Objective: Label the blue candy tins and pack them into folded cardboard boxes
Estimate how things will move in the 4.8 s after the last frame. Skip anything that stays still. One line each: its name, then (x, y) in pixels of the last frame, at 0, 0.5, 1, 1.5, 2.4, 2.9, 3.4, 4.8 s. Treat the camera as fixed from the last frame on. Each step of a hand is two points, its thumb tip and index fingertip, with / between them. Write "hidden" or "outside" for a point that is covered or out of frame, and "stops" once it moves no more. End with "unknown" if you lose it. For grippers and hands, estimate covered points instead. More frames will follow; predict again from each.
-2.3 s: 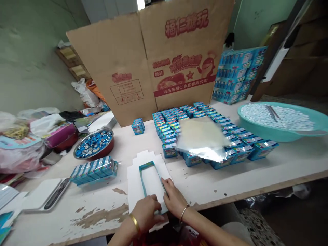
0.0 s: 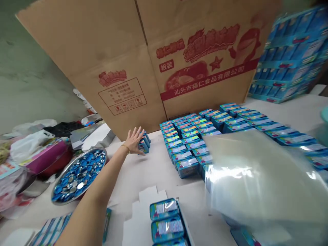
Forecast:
bunch of three blue candy tins: (145, 143) (143, 147) outside outside outside stops
clear plastic sleeve: hidden hidden hidden hidden (255, 171) outside hidden hidden
left hand: (145, 153)/(144, 130) (142, 151)/(141, 130) outside outside unknown

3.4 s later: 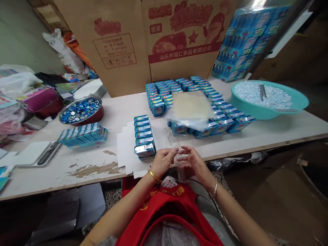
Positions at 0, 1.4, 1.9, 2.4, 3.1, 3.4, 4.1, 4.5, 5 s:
blue cardboard display tray: (145, 139) (145, 139) hidden hidden (115, 194) (129, 189) (132, 186) (134, 178) (134, 179)
bunch of three blue candy tins: (142, 124) (142, 124) hidden hidden (109, 170) (132, 165) (135, 162) (136, 156) (133, 158)
bunch of three blue candy tins: (144, 142) (144, 142) hidden hidden (106, 212) (123, 203) (127, 198) (129, 190) (127, 192)
clear plastic sleeve: (179, 156) (167, 136) (163, 136) (159, 138) (136, 142) (136, 139) (137, 137) (137, 134) (135, 133)
left hand: (179, 147)/(174, 163) (126, 127)/(131, 128) unknown
right hand: (185, 156)/(179, 152) (172, 143)/(169, 139) (154, 142)/(150, 141) (156, 149)/(152, 143) (143, 157)/(138, 156) (142, 152)/(141, 154) (141, 146)/(139, 147) (145, 145)/(141, 146) (145, 144)/(144, 148)

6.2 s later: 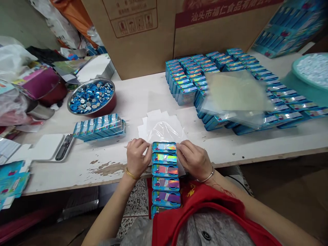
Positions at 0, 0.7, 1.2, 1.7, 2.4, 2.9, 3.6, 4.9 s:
clear plastic sleeve: (164, 124) (160, 124) (165, 125) (165, 122) (168, 127) (170, 128) (167, 124) (164, 129)
left hand: (151, 146)/(151, 151) (150, 150)/(150, 152) (150, 144)/(147, 138) (153, 141)/(153, 144) (160, 150)/(157, 151) (159, 153)/(159, 156) (155, 144)/(157, 147) (153, 156)/(155, 156)
right hand: (178, 149)/(175, 151) (179, 151)/(180, 158) (177, 151)/(179, 158) (178, 151)/(177, 155) (188, 152)/(190, 155) (189, 161)/(192, 168) (184, 147)/(183, 151) (182, 156)/(182, 162)

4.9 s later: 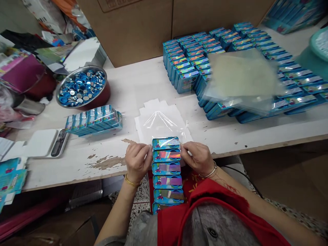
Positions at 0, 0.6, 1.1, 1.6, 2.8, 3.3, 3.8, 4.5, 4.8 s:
clear plastic sleeve: (161, 120) (161, 116) (158, 113) (164, 115) (168, 123) (169, 122) (172, 124) (168, 130) (160, 134)
right hand: (181, 148)/(182, 154) (178, 147)/(181, 154) (178, 144)/(180, 151) (183, 148)/(180, 154) (185, 152)/(184, 153) (186, 157)/(186, 159) (184, 156)/(184, 158) (184, 158)/(185, 163) (184, 163)/(186, 167)

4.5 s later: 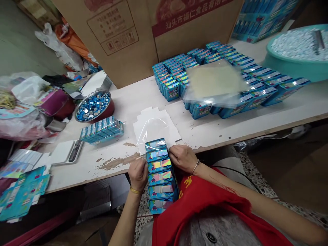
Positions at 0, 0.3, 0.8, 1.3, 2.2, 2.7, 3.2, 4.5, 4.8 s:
blue cardboard display tray: (161, 175) (161, 175) (161, 175) (161, 175) (156, 143) (160, 137) (163, 137) (118, 140) (83, 127)
bunch of three blue candy tins: (157, 154) (157, 154) (157, 154) (157, 154) (167, 133) (170, 126) (173, 129) (130, 130) (94, 116)
bunch of three blue candy tins: (161, 191) (161, 191) (161, 191) (161, 191) (142, 145) (146, 140) (149, 140) (100, 143) (64, 128)
clear plastic sleeve: (155, 130) (150, 133) (148, 155) (154, 175) (156, 141) (158, 134) (161, 135) (116, 137) (80, 123)
left hand: (145, 163)/(148, 162) (144, 165)/(146, 167) (143, 183)/(143, 192) (153, 215)/(152, 229) (128, 153)/(131, 155) (135, 147)/(135, 150) (134, 145)/(135, 149) (67, 137)/(69, 142) (28, 125)/(26, 129)
right hand: (170, 152)/(172, 156) (171, 156)/(174, 160) (172, 171)/(175, 174) (187, 186)/(190, 191) (169, 140)/(177, 136) (181, 123)/(186, 127) (179, 121)/(185, 125) (127, 119)/(137, 119) (83, 107)/(89, 105)

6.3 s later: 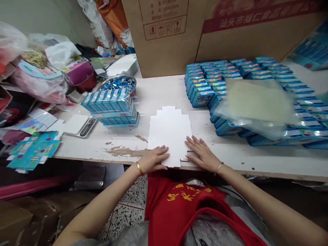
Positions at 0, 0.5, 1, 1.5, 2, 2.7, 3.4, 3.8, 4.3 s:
white-backed cardboard box blank: (170, 135) (179, 137) (180, 144) (186, 143) (184, 140) (190, 135) (187, 132) stops
left hand: (167, 171)/(171, 158) (178, 170)/(183, 166) (165, 174)/(171, 168) (183, 165)/(180, 166) (184, 158)/(184, 158) (170, 143)/(162, 133) (187, 149)/(175, 138) (180, 151)/(175, 138) (180, 153)/(172, 138)
right hand: (188, 156)/(184, 142) (204, 164)/(197, 161) (203, 167)/(199, 166) (210, 166)/(201, 163) (204, 173)/(193, 165) (203, 165)/(193, 160) (198, 161)/(194, 151) (196, 162)/(189, 152) (195, 161)/(208, 146)

